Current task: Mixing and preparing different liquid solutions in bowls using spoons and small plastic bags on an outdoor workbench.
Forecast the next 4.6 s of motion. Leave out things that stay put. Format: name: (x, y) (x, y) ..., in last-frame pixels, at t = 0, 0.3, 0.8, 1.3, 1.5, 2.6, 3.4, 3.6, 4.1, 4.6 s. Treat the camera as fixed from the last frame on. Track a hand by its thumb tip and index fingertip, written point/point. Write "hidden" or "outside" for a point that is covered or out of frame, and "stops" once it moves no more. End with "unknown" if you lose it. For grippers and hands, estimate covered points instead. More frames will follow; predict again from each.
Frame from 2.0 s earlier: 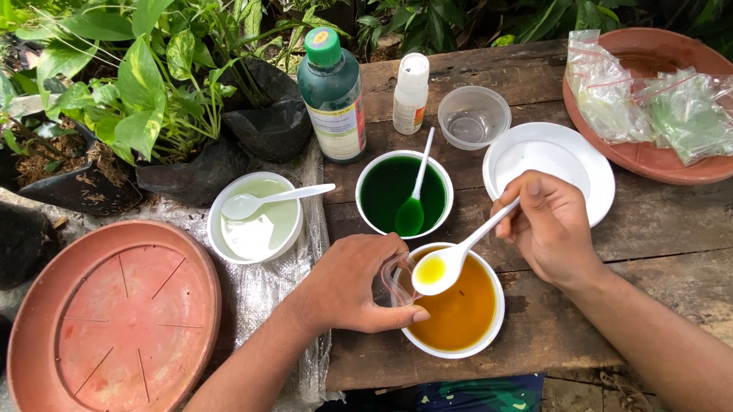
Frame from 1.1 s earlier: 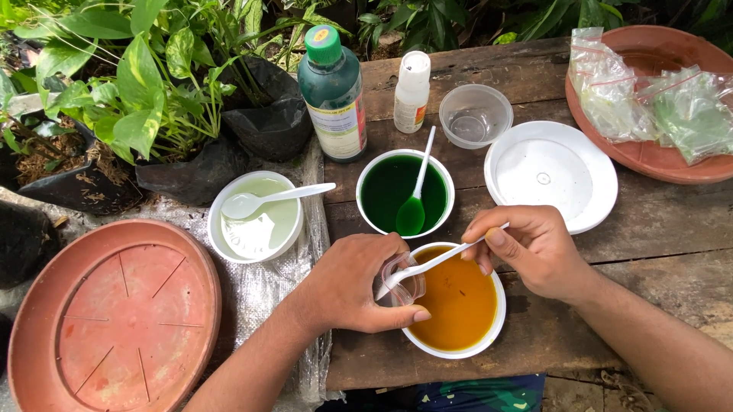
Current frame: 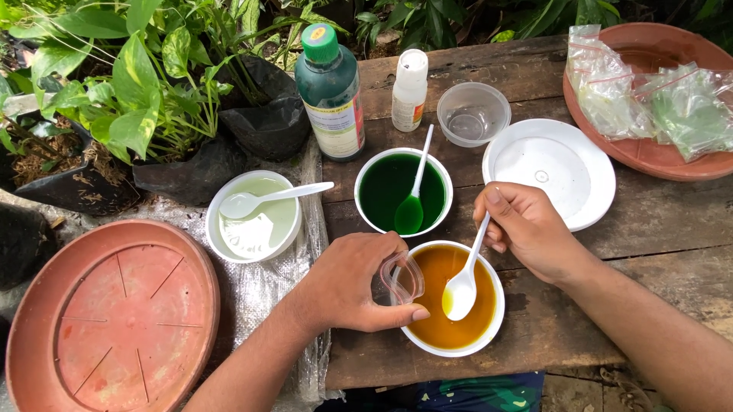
white plastic spoon: (470, 267) (465, 263) (465, 263) (467, 252) (455, 245) (438, 255) (465, 258) (461, 255) (465, 250) (462, 246)
right hand: (487, 187)/(476, 220) (489, 187)/(474, 218) (494, 183)/(475, 214) (515, 168)/(493, 198) (516, 173)/(491, 197) (500, 203)/(469, 218) (494, 177)/(475, 212) (496, 179)/(475, 210) (510, 172)/(484, 205) (529, 167)/(500, 197)

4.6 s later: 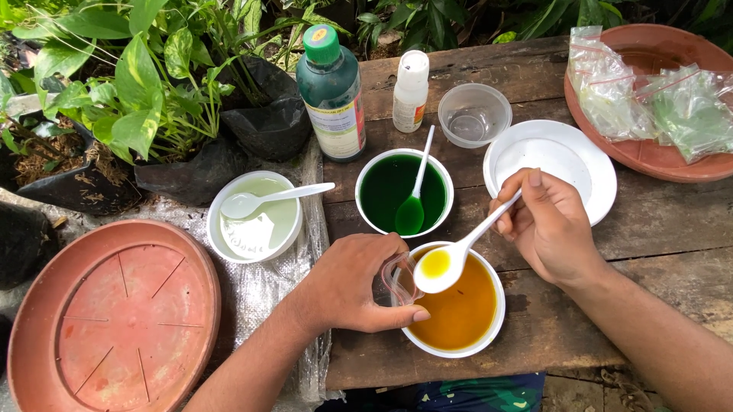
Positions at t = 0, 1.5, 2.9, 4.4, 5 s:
white plastic spoon: (463, 246) (484, 264) (472, 260) (463, 235) (484, 267)
left hand: (427, 317)/(403, 266) (426, 318)/(403, 269) (427, 319)/(403, 269) (430, 324)/(400, 282) (424, 314)/(392, 273)
right hand: (530, 168)/(501, 198) (513, 175)/(492, 213) (506, 174)/(484, 211) (530, 176)/(502, 201) (499, 185)/(490, 219)

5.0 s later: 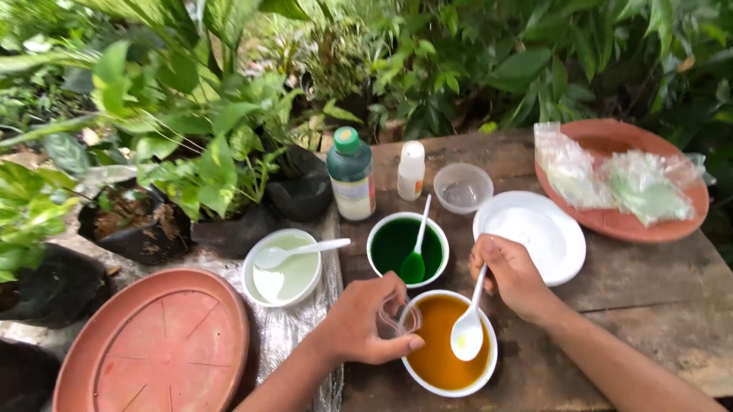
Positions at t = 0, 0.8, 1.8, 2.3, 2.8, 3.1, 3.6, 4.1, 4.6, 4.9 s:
white plastic spoon: (474, 309) (454, 300) (472, 299) (448, 289) (439, 296) (474, 284) (462, 301) (458, 299) (463, 298) (468, 294)
left hand: (422, 340)/(396, 309) (424, 336)/(395, 306) (427, 341)/(406, 305) (425, 340)/(410, 299) (423, 337)/(407, 305) (420, 334)/(406, 303) (420, 332)/(403, 306) stops
right hand: (481, 240)/(477, 268) (473, 242)/(465, 268) (502, 236)/(492, 255) (505, 260)/(485, 271) (497, 271)/(472, 278) (521, 227)/(507, 247) (477, 241)/(472, 268) (478, 241)/(470, 266) (485, 236)/(478, 261) (497, 232)/(488, 255)

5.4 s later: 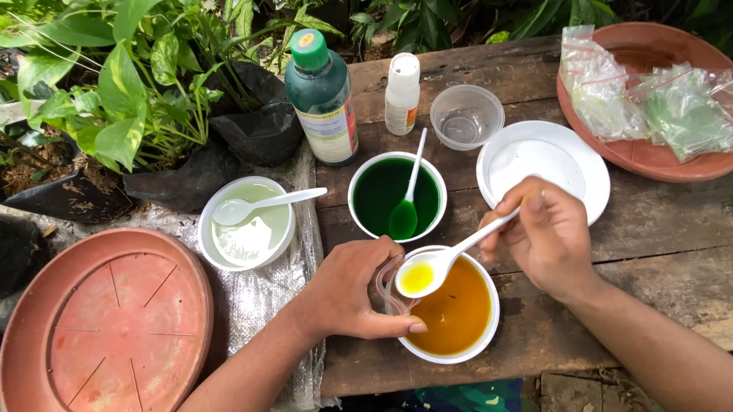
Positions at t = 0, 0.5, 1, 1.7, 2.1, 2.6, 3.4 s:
white plastic spoon: (455, 252) (433, 270) (473, 229) (473, 271) (476, 270) (451, 256) (441, 248)
small clear plastic cup: (393, 286) (395, 285) (388, 279) (364, 318) (378, 309) (395, 285) (393, 291)
left hand: (422, 327)/(394, 276) (421, 321)/(398, 274) (414, 308)/(385, 272) (398, 363)/(365, 295) (410, 344)/(374, 295) (425, 311)/(387, 278) (421, 313)/(384, 280)
right hand: (526, 201)/(501, 217) (497, 239)/(464, 242) (546, 166)/(519, 187) (537, 246)/(513, 248) (541, 261)/(519, 261) (437, 204)/(454, 206) (447, 198)/(446, 201)

